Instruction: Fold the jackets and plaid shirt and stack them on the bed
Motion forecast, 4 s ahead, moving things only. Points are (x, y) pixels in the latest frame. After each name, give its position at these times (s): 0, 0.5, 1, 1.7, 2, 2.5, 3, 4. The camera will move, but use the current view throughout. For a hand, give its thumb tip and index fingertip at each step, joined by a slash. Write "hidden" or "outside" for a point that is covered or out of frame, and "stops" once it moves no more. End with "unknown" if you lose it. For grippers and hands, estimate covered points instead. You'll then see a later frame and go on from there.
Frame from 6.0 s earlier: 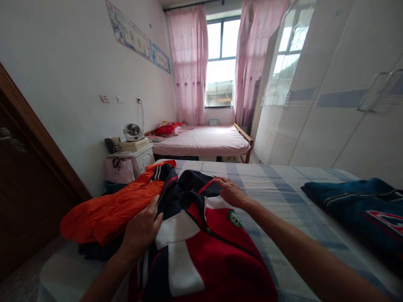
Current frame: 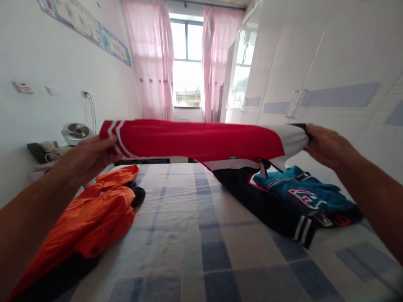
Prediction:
red, white and navy zip jacket: (214, 144) (206, 215) (203, 221) (206, 220) (207, 221) (207, 219) (207, 219) (208, 222)
left hand: (120, 139)/(124, 135) (140, 226)/(139, 227) (127, 248)/(124, 245) (148, 206)/(149, 199) (153, 199)/(147, 196) (149, 194)/(145, 189) (161, 188)/(160, 182) (155, 235)/(159, 220)
right hand: (306, 124)/(296, 127) (277, 215)/(277, 218) (286, 217)/(288, 216) (236, 217)/(235, 220) (235, 216)/(235, 221) (236, 217)/(235, 220) (236, 217)/(235, 220) (243, 182)/(241, 182)

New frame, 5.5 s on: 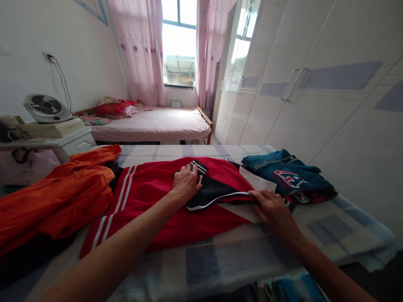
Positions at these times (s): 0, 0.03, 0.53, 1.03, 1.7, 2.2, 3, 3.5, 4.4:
red, white and navy zip jacket: (192, 206) (192, 205) (193, 211) (191, 200) (189, 202) (190, 202) (186, 204) (191, 195) (194, 192)
left hand: (201, 183)/(196, 167) (199, 182)/(195, 168) (203, 184)/(199, 180) (142, 203)/(133, 202) (126, 206)/(126, 200) (111, 224)/(112, 220) (147, 177)/(150, 170) (154, 171)/(154, 164) (152, 169)/(151, 163)
right hand: (256, 203)/(248, 193) (255, 202)/(248, 193) (246, 201)/(242, 197) (255, 206)/(251, 205) (258, 199)/(257, 198) (265, 211)/(258, 208) (224, 171)/(222, 166) (219, 162)/(216, 165) (239, 146)/(232, 141)

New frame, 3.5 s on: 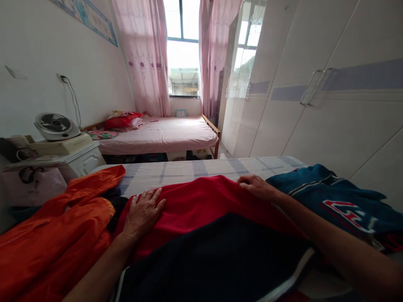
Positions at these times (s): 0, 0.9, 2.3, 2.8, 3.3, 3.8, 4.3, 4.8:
red, white and navy zip jacket: (211, 235) (216, 234) (224, 257) (222, 254) (219, 261) (232, 272) (233, 266) (220, 259)
left hand: (162, 201)/(161, 190) (160, 199)/(159, 189) (141, 239)/(150, 237) (135, 238)/(139, 220) (125, 256)/(131, 255) (244, 222)/(265, 200) (266, 223)/(260, 225) (177, 222)/(175, 224)
right hand: (243, 188)/(238, 191) (270, 169)/(258, 160) (304, 197)/(290, 189) (292, 190)/(283, 180) (295, 175)/(284, 161) (298, 241)/(274, 244) (282, 203)/(272, 202) (272, 190)/(268, 191)

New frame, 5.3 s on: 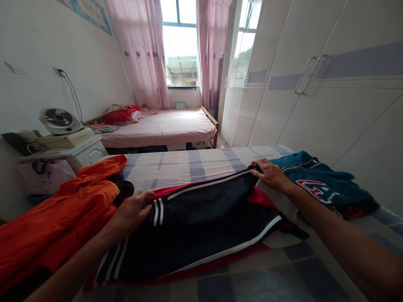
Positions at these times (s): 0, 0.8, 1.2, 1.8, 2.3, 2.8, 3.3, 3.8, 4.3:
red, white and navy zip jacket: (198, 225) (206, 217) (202, 213) (174, 221) (169, 227) (168, 220) (193, 224) stops
left hand: (152, 202)/(156, 196) (220, 222)/(218, 203) (231, 210)/(228, 205) (185, 212)/(192, 204) outside/(117, 285) (126, 246)/(124, 236) (148, 200)/(149, 203) (153, 197)/(148, 200) (145, 194)/(138, 196)
right hand: (253, 169)/(251, 164) (287, 209)/(284, 212) (277, 206)/(274, 201) (173, 202)/(172, 182) (177, 186)/(184, 180) (178, 187)/(180, 186) (236, 212)/(237, 208) (213, 190)/(214, 186) (216, 185)/(215, 185)

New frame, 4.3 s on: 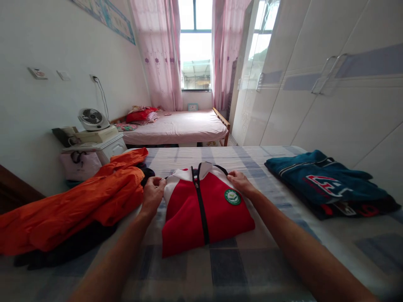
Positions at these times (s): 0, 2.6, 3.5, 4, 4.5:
red, white and navy zip jacket: (205, 208) hidden (281, 158) stops
orange jacket: (79, 206) (79, 206) (72, 205) (76, 195) (184, 212)
left hand: (167, 176)/(162, 177) (168, 190)/(170, 187) (114, 190)/(107, 180) (86, 165)/(94, 171) (230, 285)/(234, 269)

